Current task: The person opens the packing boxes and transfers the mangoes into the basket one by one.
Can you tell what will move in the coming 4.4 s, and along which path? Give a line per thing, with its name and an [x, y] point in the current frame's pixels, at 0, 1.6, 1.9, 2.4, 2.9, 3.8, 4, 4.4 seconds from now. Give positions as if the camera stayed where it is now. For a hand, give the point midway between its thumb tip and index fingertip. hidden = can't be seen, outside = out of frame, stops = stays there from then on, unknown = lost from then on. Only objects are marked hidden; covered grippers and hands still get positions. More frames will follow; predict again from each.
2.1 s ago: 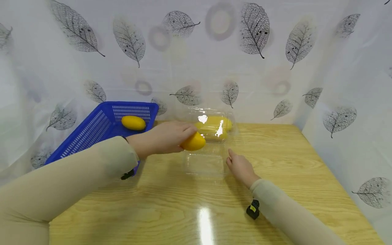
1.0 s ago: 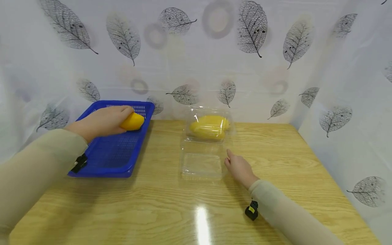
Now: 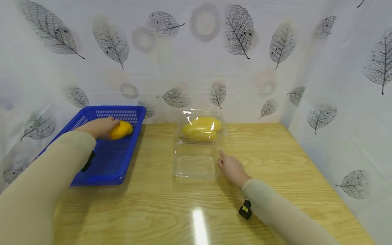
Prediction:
small orange-yellow mango: [119, 130] [117, 137] [116, 137] [114, 138] stops
clear plastic clamshell box: [196, 161] [196, 161] [196, 161] [196, 161] [196, 162] [219, 158] [226, 159] [235, 158]
left hand: [114, 133] [117, 141] unknown
right hand: [219, 155] [219, 155] [219, 155] [218, 155] [218, 155] [242, 156] [249, 157] [258, 158]

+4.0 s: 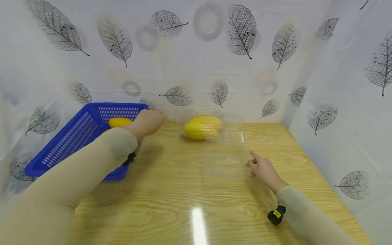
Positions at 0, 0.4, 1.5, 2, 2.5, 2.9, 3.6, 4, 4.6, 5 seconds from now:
clear plastic clamshell box: [227, 157] [236, 157] [250, 156] [253, 155] [245, 146] [245, 148] [249, 148] [250, 147] stops
clear plastic clamshell box: [203, 126] [203, 126] [203, 126] [201, 127] [197, 133] [197, 137] [197, 143] stops
large yellow mango: [200, 132] [200, 132] [200, 132] [199, 133] [194, 139] [193, 144] [194, 149] stops
left hand: [159, 121] [173, 131] [181, 133] [179, 134] [175, 144] [173, 148] [172, 151] [171, 149] [171, 149] [173, 151]
right hand: [249, 156] [259, 157] [272, 153] [277, 150] [262, 145] [248, 154] [256, 151] [245, 147] [227, 158] [225, 154]

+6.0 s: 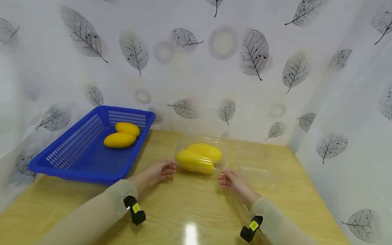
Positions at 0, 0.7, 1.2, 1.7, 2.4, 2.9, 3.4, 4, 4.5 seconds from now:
right hand: [222, 171] [223, 169] [225, 172] [224, 173] [224, 170] [224, 169] [226, 169] [227, 169] [229, 167]

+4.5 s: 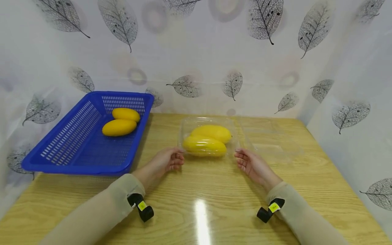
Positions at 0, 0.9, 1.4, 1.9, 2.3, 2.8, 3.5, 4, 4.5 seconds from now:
clear plastic clamshell box: [208, 139] [207, 137] [207, 138] [208, 140] [207, 141] [207, 138] [206, 131] stops
left hand: [181, 151] [182, 155] [181, 156] [179, 154] [178, 157] [178, 158] [177, 158] [179, 155] [196, 153]
right hand: [239, 149] [237, 148] [237, 150] [237, 156] [240, 155] [239, 132] [236, 129] [240, 159] [238, 156]

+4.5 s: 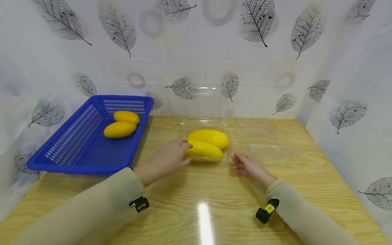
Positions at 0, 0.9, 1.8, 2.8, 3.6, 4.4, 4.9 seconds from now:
large yellow mango: [202, 150] [201, 151] [201, 150] [201, 149] [201, 147] [199, 146] [198, 140]
left hand: [191, 153] [201, 150] [201, 148] [201, 148] [200, 145] [198, 143] [197, 138]
right hand: [233, 156] [233, 150] stops

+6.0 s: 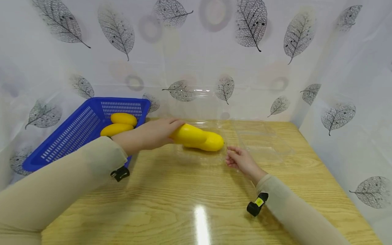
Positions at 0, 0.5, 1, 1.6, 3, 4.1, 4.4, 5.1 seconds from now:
large yellow mango: [185, 134] [175, 129] [166, 124] [158, 122] [135, 116] [124, 118] [117, 118] [114, 122]
left hand: [181, 133] [171, 128] [161, 123] [152, 120] [129, 115] [117, 117] [112, 117] [107, 120]

